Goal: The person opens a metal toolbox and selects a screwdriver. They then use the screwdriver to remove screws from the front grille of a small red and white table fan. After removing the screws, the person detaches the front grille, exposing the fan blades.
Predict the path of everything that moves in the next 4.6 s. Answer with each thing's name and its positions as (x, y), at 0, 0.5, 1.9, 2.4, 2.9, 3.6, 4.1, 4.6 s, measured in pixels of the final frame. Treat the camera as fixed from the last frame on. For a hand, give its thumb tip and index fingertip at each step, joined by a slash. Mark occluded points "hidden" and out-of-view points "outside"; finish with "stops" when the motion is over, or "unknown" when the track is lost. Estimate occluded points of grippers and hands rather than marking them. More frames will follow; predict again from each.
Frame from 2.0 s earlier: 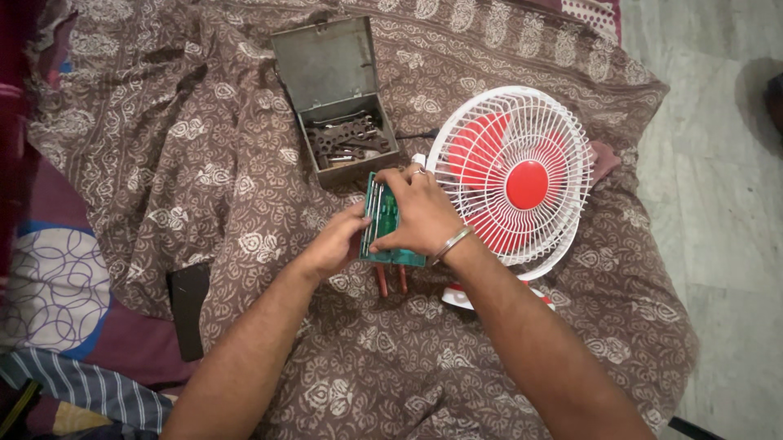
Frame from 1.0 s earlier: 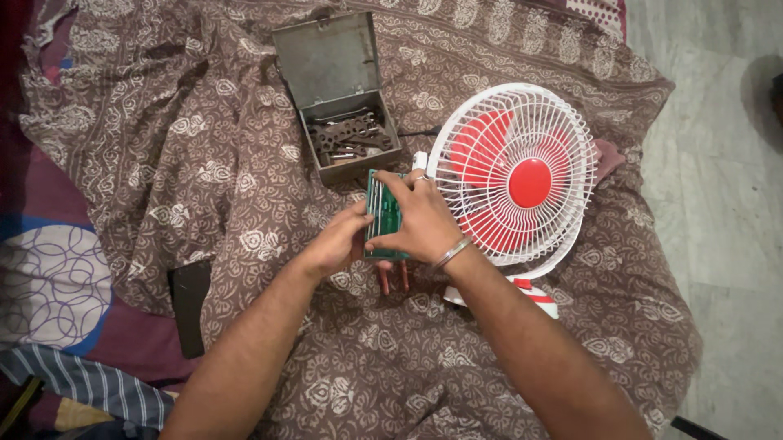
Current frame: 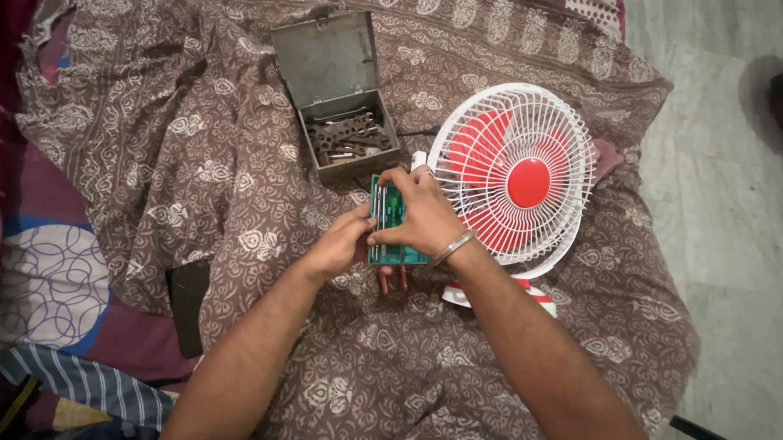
right hand: (373, 243)/(384, 181) (372, 241)/(379, 178) (392, 193)/(386, 175) (380, 211)/(385, 179) (379, 215)/(385, 184) (386, 216)/(393, 185) (385, 203)/(387, 182) (379, 220)/(382, 177)

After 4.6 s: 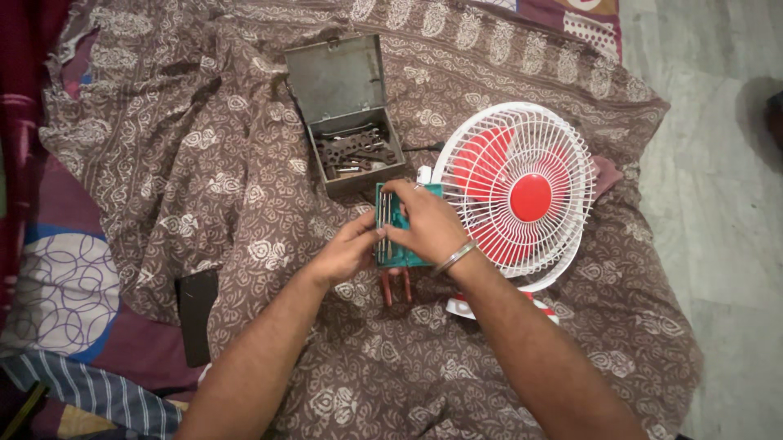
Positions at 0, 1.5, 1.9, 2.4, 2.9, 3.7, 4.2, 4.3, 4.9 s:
teal screwdriver case: (400, 225) (402, 232) (394, 217) (393, 223) (388, 223) (391, 251) (388, 250) (386, 247) (390, 242)
metal screwdriver shaft: hidden hidden hidden (408, 239) (408, 239) (405, 270) (400, 273) (398, 266) (405, 260)
left hand: (383, 229)/(397, 213) (385, 234)/(402, 221) (372, 213)/(385, 200) (364, 210)/(379, 205) (361, 209)/(371, 214) (374, 230)/(387, 230) (373, 229)/(384, 230) stops
right hand: (383, 231)/(387, 189) (385, 220)/(392, 196) (404, 208)/(407, 181) (411, 208)/(416, 186) (403, 218)/(412, 195) (435, 261)/(425, 243) (427, 261)/(421, 248) (425, 247)/(420, 237) (427, 252)/(426, 237)

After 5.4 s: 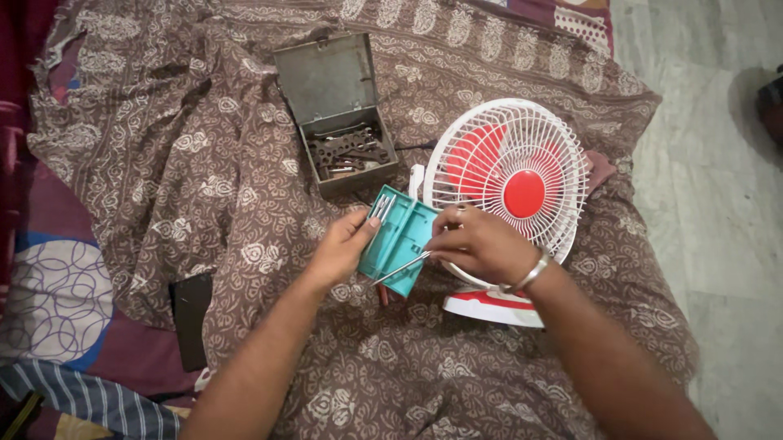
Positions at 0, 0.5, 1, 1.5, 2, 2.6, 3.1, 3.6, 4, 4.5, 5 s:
teal screwdriver case: (399, 241) (438, 253) (439, 252) (425, 236) (427, 235) (427, 236) (425, 238) (422, 231) stops
green screwdriver handle: hidden (527, 200) (515, 202) (485, 262) (486, 261) (500, 228) (483, 260) (479, 246) (476, 235) (472, 220) (484, 227)
metal screwdriver shaft: hidden hidden hidden hidden hidden hidden hidden (418, 250) (420, 244) (412, 232) (412, 229)
metal screwdriver shaft: (401, 268) (465, 192) (463, 196) (447, 203) (445, 197) (445, 199) (446, 204) (474, 196) (496, 214) (444, 238) (442, 239)
left hand: (378, 221)/(389, 223) (413, 247)/(420, 223) (406, 236)/(419, 221) (392, 224)/(404, 210) (394, 222)/(408, 210) (394, 225)/(402, 206) (393, 225)/(407, 209) (399, 224)/(405, 205) (411, 254)/(404, 202) (406, 245)/(399, 200) (404, 243)/(397, 199)
right hand: (437, 259)/(431, 250) (507, 180)/(507, 179) (496, 179)/(500, 178) (485, 203)/(486, 206) (487, 203)/(486, 206) (481, 207)/(487, 209) (484, 202)/(481, 203) (514, 191)/(514, 190) (504, 193)/(501, 184) (448, 210)/(460, 198) (448, 219)/(470, 196)

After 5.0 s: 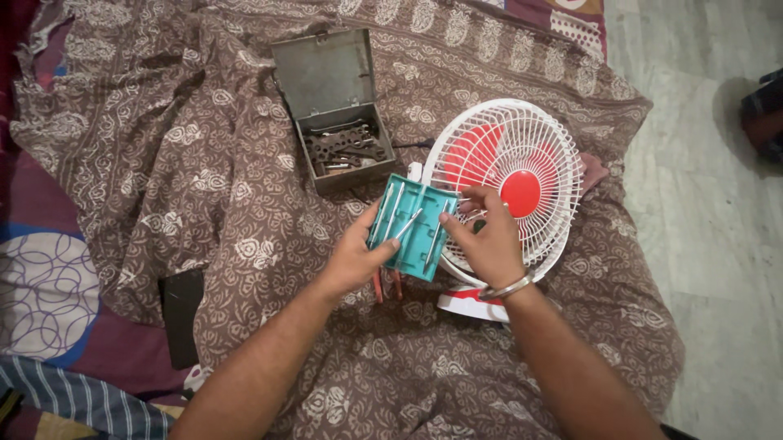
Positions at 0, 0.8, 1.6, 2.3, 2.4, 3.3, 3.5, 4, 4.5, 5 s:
teal screwdriver case: (414, 227) (410, 225) (404, 223) (381, 229) (368, 218) (359, 134) (411, 112) (417, 121) stops
green screwdriver handle: (477, 226) hidden hidden hidden hidden (412, 300) (416, 299) (427, 307) (445, 310) (486, 298)
metal screwdriver shaft: (405, 227) (400, 229) (343, 197) (344, 200) (330, 193) (328, 97) (373, 63) (333, 151) (375, 242) (397, 271)
left hand: (397, 242)/(390, 196) (400, 242)/(380, 185) (370, 209)/(361, 211) (380, 222)/(363, 213) (366, 212)/(349, 207) (355, 121)/(339, 115) (395, 100)/(374, 87) (353, 160)/(355, 176) (378, 264)/(388, 251) (409, 292)/(420, 283)
right hand: (441, 218)/(463, 194) (428, 240)/(449, 210) (421, 235)/(432, 206) (379, 270)/(394, 214) (378, 281)/(394, 223) (407, 311)/(394, 275) (411, 309)/(396, 276) (423, 323)/(410, 292) (443, 327)/(442, 297) (483, 310)/(477, 286)

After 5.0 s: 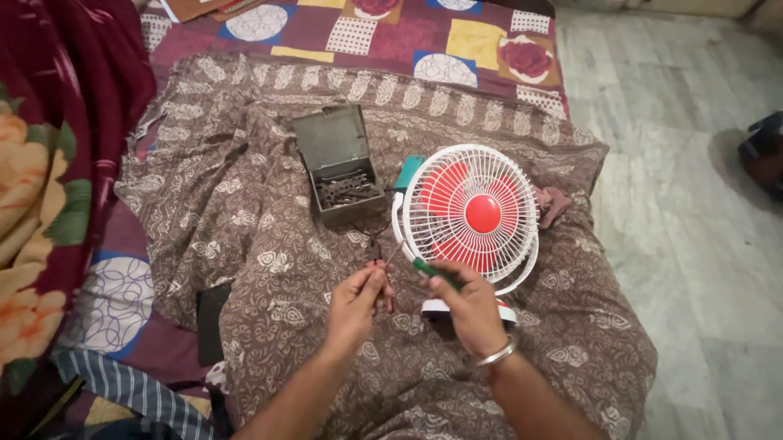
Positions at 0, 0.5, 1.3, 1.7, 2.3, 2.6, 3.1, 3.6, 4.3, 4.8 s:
green screwdriver handle: (438, 274) (489, 270) (513, 284) (518, 283) (491, 285) (548, 260) (574, 247) (553, 247) (515, 259) (518, 261)
metal screwdriver shaft: (373, 259) (434, 267) (466, 280) (470, 274) (463, 275) (504, 239) (522, 237) hidden hidden hidden
red and white table fan: (472, 222) (472, 222) (472, 222) (472, 222) (472, 222) (472, 222) (449, 216) stops
grey metal toolbox: (341, 174) (341, 174) (341, 174) (341, 174) (341, 174) (341, 174) (341, 174) (341, 174) (325, 165) (333, 145)
left hand: (381, 272)/(391, 269) (420, 278)/(426, 264) (446, 276)/(453, 274) (457, 278)/(461, 271) (450, 280)/(457, 254) (412, 237)/(376, 211) (387, 247)/(392, 243) (384, 240)/(389, 234) (320, 198)/(307, 212) (310, 178)/(311, 193)
right hand: (435, 282)/(431, 265) (489, 277)/(485, 260) (518, 296)/(512, 279) (512, 297)/(509, 276) (495, 286)/(491, 279) (536, 260)/(544, 248) (570, 246)/(576, 239) (535, 236)/(535, 244) (489, 257)/(502, 261) (490, 257)/(504, 261)

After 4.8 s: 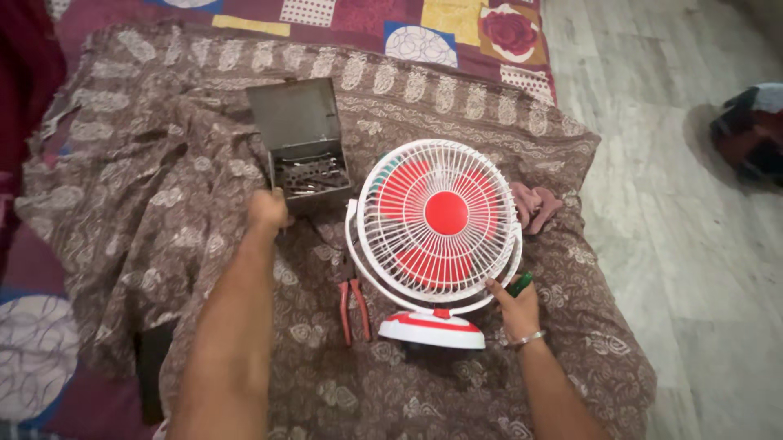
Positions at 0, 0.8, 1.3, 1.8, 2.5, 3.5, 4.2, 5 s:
green screwdriver handle: (520, 285) (520, 286) (518, 282) (514, 284) (513, 284) (575, 269) (559, 279) (533, 266)
metal screwdriver shaft: hidden hidden hidden hidden hidden (552, 268) (517, 268) (512, 258)
red and white table fan: (439, 227) (438, 225) (441, 230) (435, 237) (433, 236) (450, 241) (443, 240) (439, 241)
grey metal toolbox: (303, 154) (308, 90) (315, 104) stops
red-handled pliers: (352, 299) (352, 299) (352, 299) (352, 299) (310, 262) (324, 271) stops
left hand: (279, 191)/(281, 207) (296, 132)/(285, 135) (357, 254)/(362, 253) (351, 285)/(335, 274) (327, 266)/(306, 256) (391, 254)/(362, 219) (389, 256)/(381, 225) (391, 258)/(384, 229)
right hand: (489, 282)/(504, 283) (489, 283)/(503, 288) (486, 283)/(496, 274) (485, 280)/(499, 286) (485, 280)/(501, 287) (562, 260)/(557, 258) (544, 274)/(552, 270) (517, 266)/(526, 256)

